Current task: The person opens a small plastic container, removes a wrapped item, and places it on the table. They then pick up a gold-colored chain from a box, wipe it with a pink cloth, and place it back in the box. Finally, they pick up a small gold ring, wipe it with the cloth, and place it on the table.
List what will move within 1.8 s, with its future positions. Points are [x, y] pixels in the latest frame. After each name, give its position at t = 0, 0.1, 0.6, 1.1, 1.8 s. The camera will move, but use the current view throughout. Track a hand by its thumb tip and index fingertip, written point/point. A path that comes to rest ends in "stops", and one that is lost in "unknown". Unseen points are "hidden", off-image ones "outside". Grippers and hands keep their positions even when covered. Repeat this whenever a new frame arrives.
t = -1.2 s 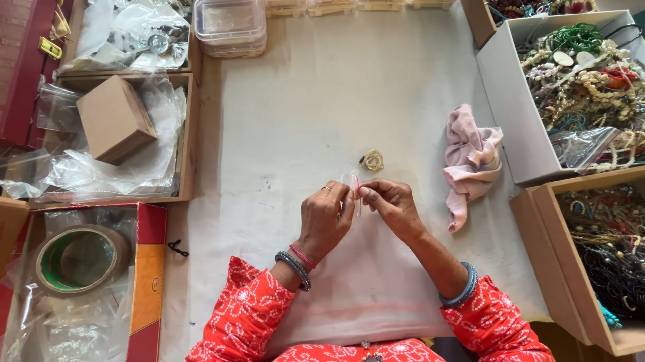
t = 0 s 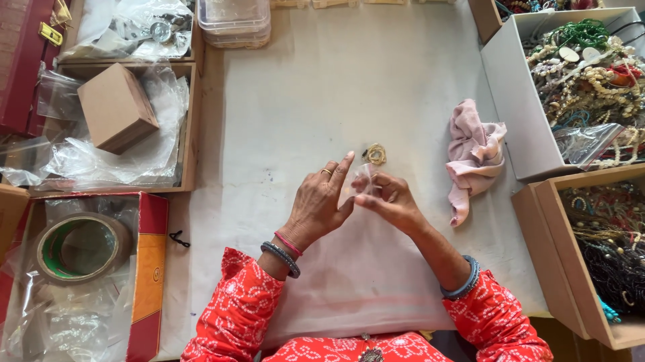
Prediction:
small clear plastic zip bag: [364, 181] [362, 181] [354, 178] [355, 193] [350, 186]
left hand: [354, 201]/[347, 150] [349, 198]/[348, 150] [314, 162]/[316, 155] [373, 206]/[351, 153] [360, 201]/[342, 152]
right hand: [362, 195]/[358, 188] [359, 195]/[356, 189] [371, 182]/[364, 176] [367, 186]/[352, 194] [350, 202]/[344, 202]

